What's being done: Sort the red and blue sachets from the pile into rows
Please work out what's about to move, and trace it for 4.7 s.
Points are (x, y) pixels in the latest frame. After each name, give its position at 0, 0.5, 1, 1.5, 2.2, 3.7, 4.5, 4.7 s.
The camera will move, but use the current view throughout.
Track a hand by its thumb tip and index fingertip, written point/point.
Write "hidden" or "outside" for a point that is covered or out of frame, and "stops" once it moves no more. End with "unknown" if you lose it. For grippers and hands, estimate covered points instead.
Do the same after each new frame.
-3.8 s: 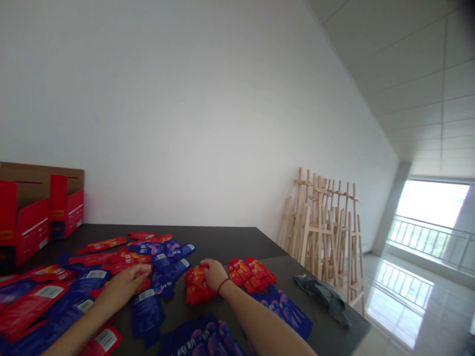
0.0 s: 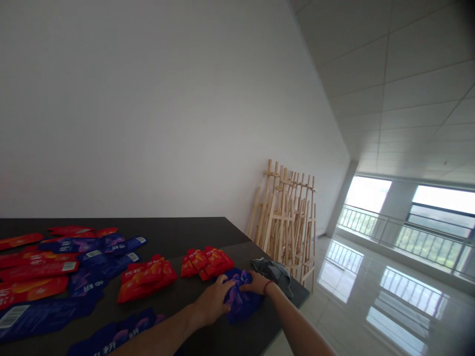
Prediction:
bunch of red sachets: (147, 279) (151, 276) (165, 265) (164, 258) (162, 257) (157, 261) stops
bunch of blue sachets: (239, 295) (217, 281) stops
left hand: (227, 315)/(236, 285) (147, 300)/(159, 266) (162, 283)/(172, 266) (161, 274)/(171, 258) stops
right hand: (242, 293)/(248, 274) (194, 277)/(212, 253) (191, 274)/(206, 253) unknown

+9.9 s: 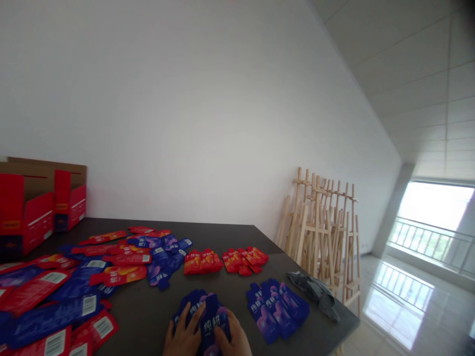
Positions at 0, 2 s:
bunch of blue sachets: (206, 320) (209, 310)
right hand: (217, 329)/(216, 313) (153, 326)/(161, 301)

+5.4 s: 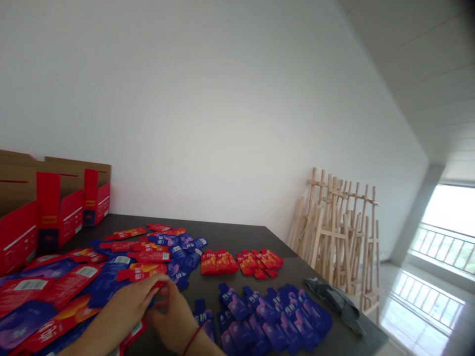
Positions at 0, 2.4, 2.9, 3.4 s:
blue sachet: (191, 263) (192, 259) (159, 286) (161, 277)
left hand: (160, 285)/(170, 279) (164, 316)/(175, 313) (164, 285)/(163, 278) (156, 276)/(150, 288)
right hand: (138, 323)/(153, 287) (181, 270)/(178, 270) (174, 279)/(163, 277) (168, 286)/(170, 281)

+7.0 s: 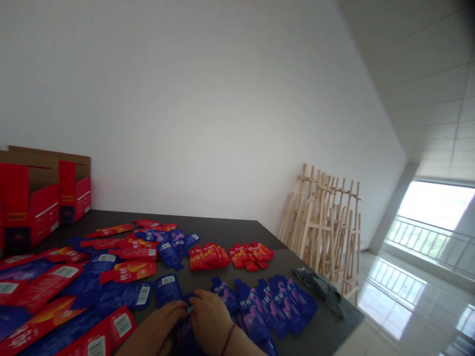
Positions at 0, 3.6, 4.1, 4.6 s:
blue sachet: (189, 321) (198, 319) stops
blue sachet: (168, 292) (168, 292) (176, 311) (183, 328)
left hand: (157, 344)/(188, 315) (234, 354)/(239, 319) unknown
right hand: (193, 317)/(188, 306) (252, 355)/(252, 319) outside/(191, 318) (199, 355)/(194, 316)

